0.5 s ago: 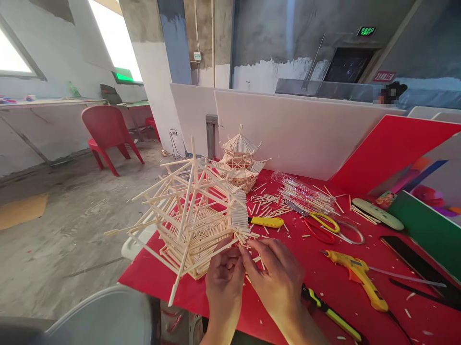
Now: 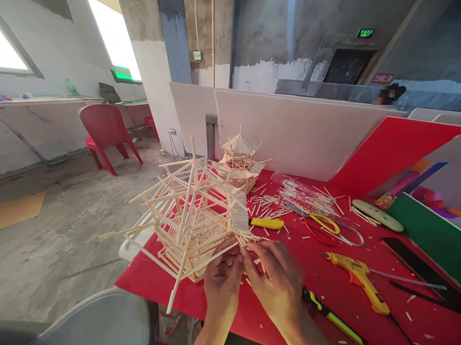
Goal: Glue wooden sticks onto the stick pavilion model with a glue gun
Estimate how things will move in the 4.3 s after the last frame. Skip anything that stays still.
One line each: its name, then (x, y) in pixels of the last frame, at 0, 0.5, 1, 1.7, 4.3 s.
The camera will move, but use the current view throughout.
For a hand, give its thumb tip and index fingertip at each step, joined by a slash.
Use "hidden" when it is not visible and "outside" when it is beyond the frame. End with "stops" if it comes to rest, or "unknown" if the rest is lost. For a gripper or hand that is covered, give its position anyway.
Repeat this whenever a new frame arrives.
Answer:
short wooden stick piece: (241, 245) (241, 245) (245, 253) (262, 290) (267, 276)
left hand: (244, 256)/(236, 241) (243, 255)/(236, 239) (242, 261)/(234, 253) (262, 283)/(253, 274) (263, 284)/(252, 264)
right hand: (248, 250)/(247, 246) (247, 250)/(247, 245) (254, 258)/(254, 251) (302, 299)/(295, 294) unknown

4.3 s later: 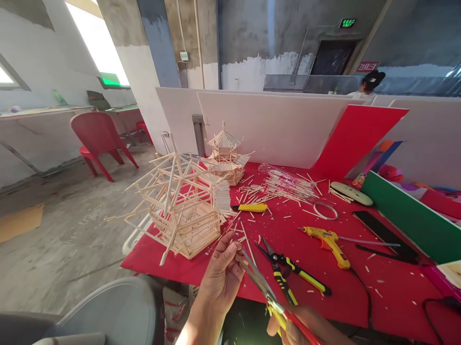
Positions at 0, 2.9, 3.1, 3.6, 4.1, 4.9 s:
red and yellow handled scissors: hidden (284, 272) (299, 247) (292, 197) (295, 201) (295, 201)
short wooden stick piece: (241, 241) (262, 246) (255, 239) (247, 241) (238, 242) (234, 232)
left hand: (236, 246)/(231, 235) (253, 225)/(265, 230) (241, 230)/(255, 230) (248, 236)/(244, 235) (237, 232)/(238, 240) (231, 231)/(231, 234)

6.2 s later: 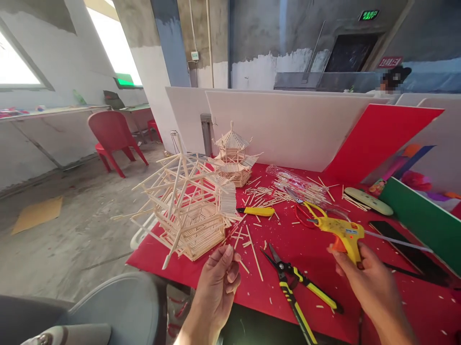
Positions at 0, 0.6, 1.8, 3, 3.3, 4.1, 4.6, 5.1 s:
yellow hot glue gun: (321, 242) (270, 224) (263, 224) (340, 264) stops
short wooden stick piece: (236, 255) (235, 244) (233, 244) (246, 243) (243, 249) (235, 244) (233, 227) (232, 224)
left hand: (234, 251)/(231, 257) (232, 241)/(231, 243) (231, 243)/(230, 247) (244, 245)/(244, 246) (244, 249)/(244, 254) (232, 242)/(233, 247) (224, 240)/(225, 245) (225, 240)/(226, 246)

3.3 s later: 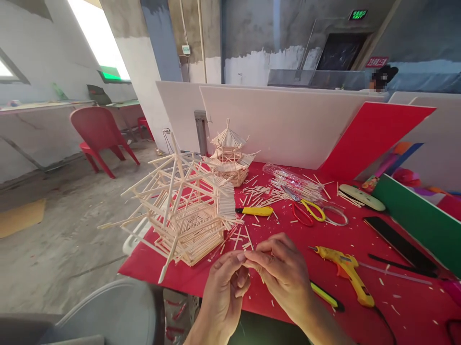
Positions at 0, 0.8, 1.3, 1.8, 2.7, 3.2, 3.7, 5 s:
short wooden stick piece: (244, 254) (236, 248) (233, 230) (231, 227) (230, 225) (226, 225) hidden hidden
left hand: (246, 255)/(245, 259) (233, 247)/(233, 252) (224, 244)/(225, 249) (224, 244)/(225, 250) (223, 247)/(223, 253) (220, 245)/(223, 245) (225, 234)/(228, 236) (226, 231)/(230, 235)
right hand: (253, 257)/(242, 252) (242, 253)/(240, 253) (239, 235)/(238, 233) (238, 233)/(235, 230) (234, 231)/(232, 228) (237, 238)/(235, 227) (237, 239)/(228, 226) (236, 234)/(228, 220)

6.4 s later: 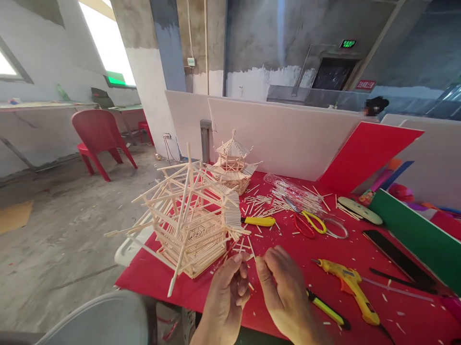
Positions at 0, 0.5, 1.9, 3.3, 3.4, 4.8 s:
left hand: (243, 257)/(245, 259) (254, 276)/(243, 291) (242, 252)/(237, 251) (241, 274)/(237, 262) (239, 287)/(236, 257) (241, 260)/(240, 279)

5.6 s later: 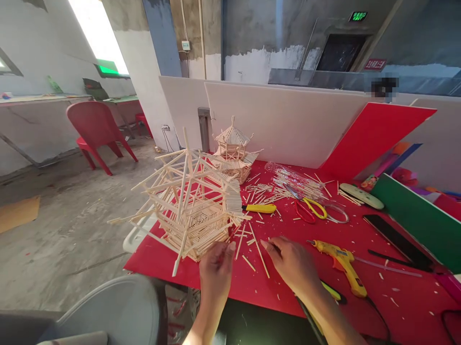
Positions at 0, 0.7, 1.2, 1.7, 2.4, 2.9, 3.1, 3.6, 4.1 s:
thin wooden stick: (239, 243) (243, 232) (237, 246) (239, 242) (256, 247) (250, 240) (251, 240) (256, 245) (254, 236)
thin wooden stick: hidden hidden (242, 235) (250, 235) (249, 231) (248, 230) (248, 231) (264, 222) (247, 230)
left hand: (235, 245)/(233, 256) (242, 242)/(245, 244) (234, 260)/(238, 262) (247, 243)/(243, 234) (260, 247)/(259, 256) (253, 240)/(251, 244) (255, 242)/(254, 249) (258, 242)/(255, 255) (261, 234)/(258, 241)
right hand: (265, 242)/(267, 250) (265, 245)/(262, 246) (247, 234)/(246, 235) (256, 235)/(255, 239) (258, 242)/(251, 233) (255, 235)/(248, 233) (256, 238)/(251, 240) (271, 217)/(267, 223) (255, 227)/(254, 233)

